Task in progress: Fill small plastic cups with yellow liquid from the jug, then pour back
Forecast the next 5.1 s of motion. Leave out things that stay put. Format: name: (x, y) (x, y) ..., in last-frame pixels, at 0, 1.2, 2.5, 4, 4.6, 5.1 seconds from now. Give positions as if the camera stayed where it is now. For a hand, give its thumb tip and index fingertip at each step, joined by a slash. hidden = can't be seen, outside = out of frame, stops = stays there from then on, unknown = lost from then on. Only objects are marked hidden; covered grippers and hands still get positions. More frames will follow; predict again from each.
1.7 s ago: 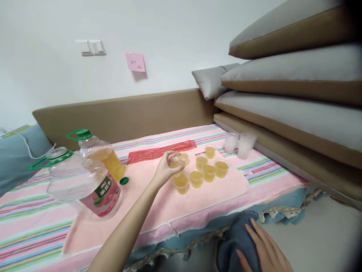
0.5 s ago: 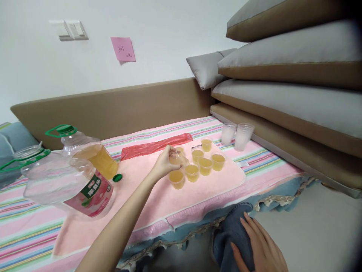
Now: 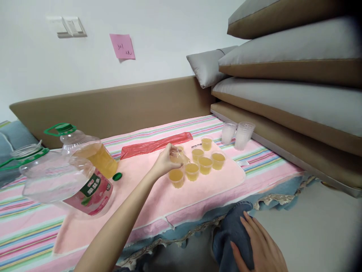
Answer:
small clear plastic cup: (177, 155) (175, 156) (159, 162) (156, 158) (157, 156) (156, 155)
left hand: (182, 164)/(176, 153) (179, 164)/(174, 153) (165, 173)/(161, 161) (164, 164)/(157, 155) (163, 164)/(159, 154) (162, 162)/(158, 153)

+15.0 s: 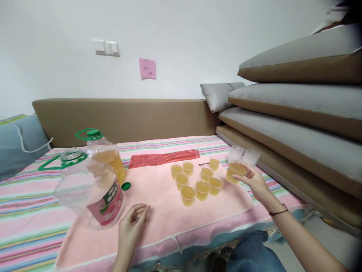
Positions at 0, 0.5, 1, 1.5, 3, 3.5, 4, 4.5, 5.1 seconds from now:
small clear plastic cup: (235, 173) (169, 167) (102, 162) (111, 160) (108, 159) (107, 158) (105, 157) (107, 155) (105, 154)
clear plastic jug with pink label and green handle: (90, 192) (88, 204) (97, 197) (116, 195) stops
left hand: (150, 208)/(145, 207) (105, 226)/(96, 219) (110, 213)/(62, 215) (128, 209)/(85, 214) stops
right hand: (232, 174)/(234, 162) (170, 166)/(173, 149) (95, 163)/(109, 144) (105, 161)/(114, 145) (103, 164)/(108, 146) (102, 164)/(107, 146) (100, 165)/(104, 148) stops

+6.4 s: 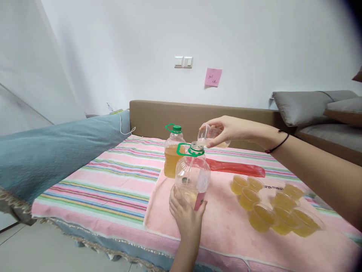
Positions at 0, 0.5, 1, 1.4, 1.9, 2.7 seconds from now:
small clear plastic cup: (213, 136) (214, 134) (207, 131) (199, 131) (207, 134) (200, 131)
right hand: (205, 147)/(202, 137) (204, 146)/(203, 137) (207, 145)/(201, 135) (206, 141)/(190, 139) (216, 132)/(194, 142) (204, 132)/(186, 137)

